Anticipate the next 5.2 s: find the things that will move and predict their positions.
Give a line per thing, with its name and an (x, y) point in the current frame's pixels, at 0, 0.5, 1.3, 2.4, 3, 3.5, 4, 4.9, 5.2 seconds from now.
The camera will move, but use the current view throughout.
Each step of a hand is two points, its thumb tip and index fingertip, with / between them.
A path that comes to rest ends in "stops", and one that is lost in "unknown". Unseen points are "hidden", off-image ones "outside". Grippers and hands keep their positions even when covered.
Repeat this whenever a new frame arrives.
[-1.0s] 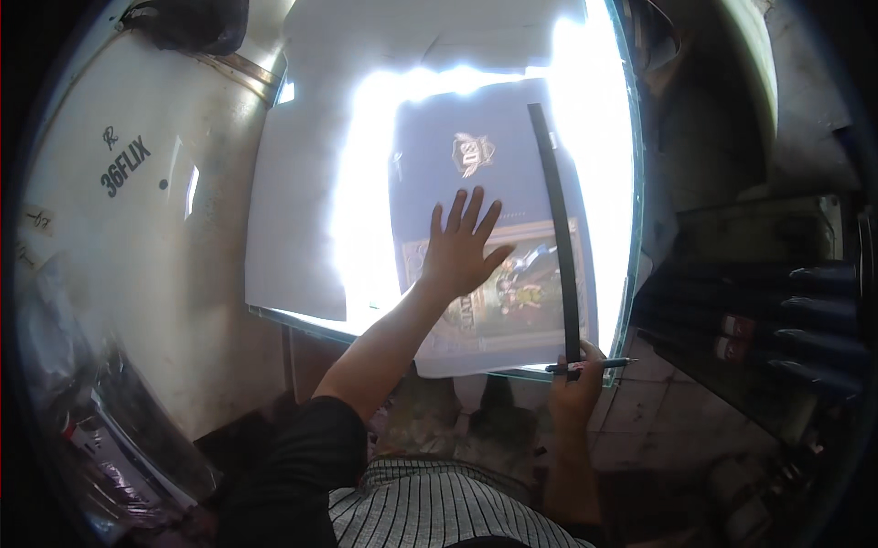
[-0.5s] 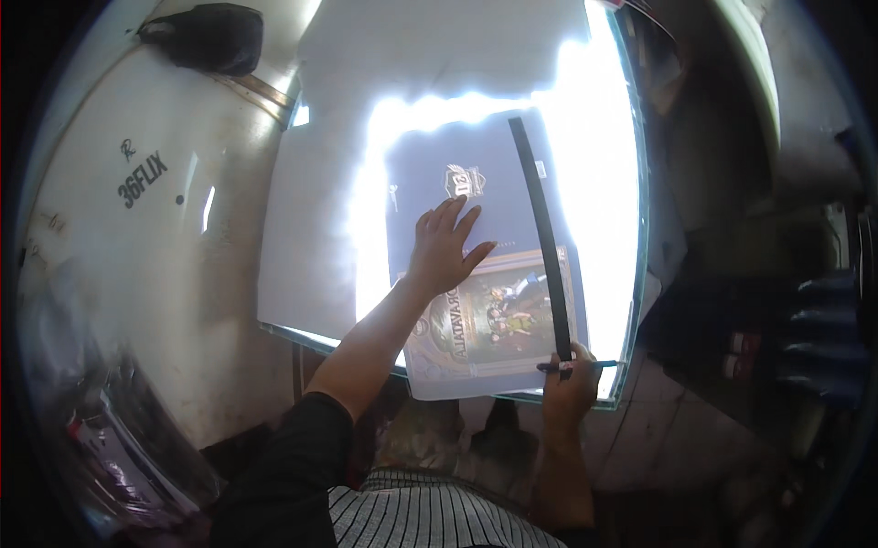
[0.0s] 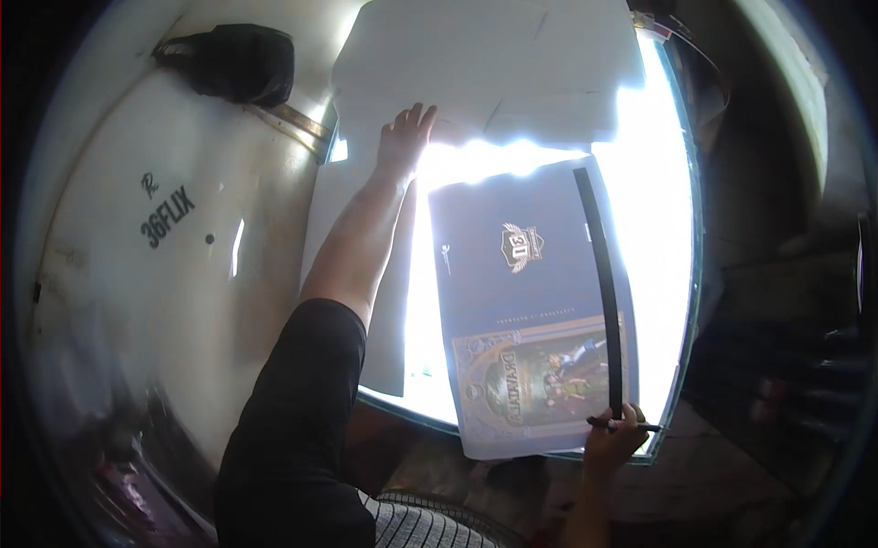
long black ruler: (608, 290) (608, 294) (605, 294) (606, 294) (605, 291) (600, 287) (602, 289) (609, 325) (601, 335)
black pen: (624, 425) (623, 430) (621, 427) (619, 427) (620, 425) (617, 421) (613, 417) (628, 473) (624, 472)
navy cover sheet with white back: (418, 71) (438, 60) outside (316, 9) outside (437, 54) (481, 111) stops
left hand: (419, 136)/(431, 102) (448, 108)/(464, 89) outside/(296, 3) (249, 21)/(256, 22) (265, 11)/(279, 11) (521, 103)/(490, 53) outside/(673, 345) (596, 274)/(588, 219) (580, 266)/(577, 217)
right hand: (611, 407)/(628, 401) (612, 412)/(628, 408) (611, 412)/(625, 405) (609, 411)/(624, 404) (609, 411)/(625, 405) (605, 408)/(621, 401) (603, 410)/(621, 400) (599, 464)/(613, 453) (601, 464)/(608, 454)

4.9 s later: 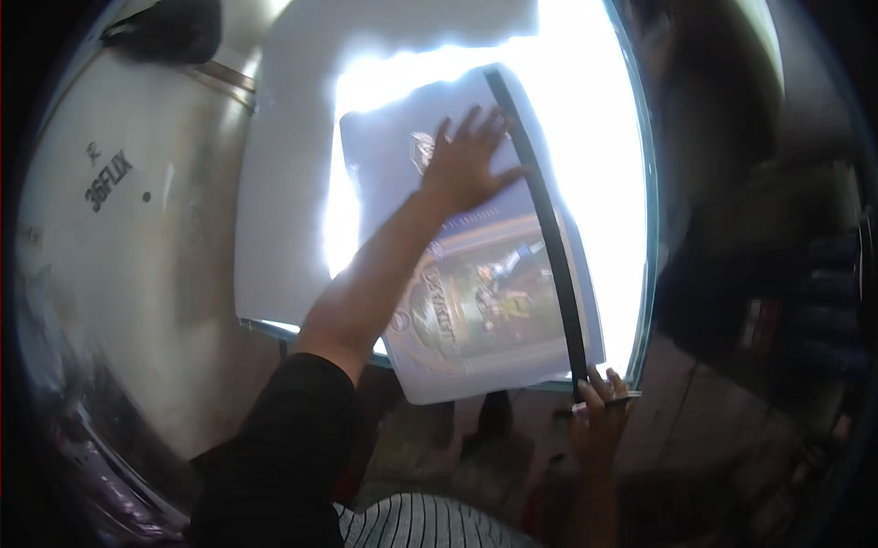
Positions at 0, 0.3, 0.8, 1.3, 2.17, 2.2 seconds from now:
blue illustrated cover sheet: (473, 233) (460, 240) (457, 250) (456, 248) (457, 235) (457, 235)
long black ruler: (550, 227) (539, 233) (544, 247) (545, 245) (549, 225) (548, 224)
left hand: (523, 170)/(506, 117) (504, 164)/(492, 114) (502, 166)/(490, 112) (502, 166)/(488, 109) (521, 170)/(497, 112) (521, 170)/(497, 112)

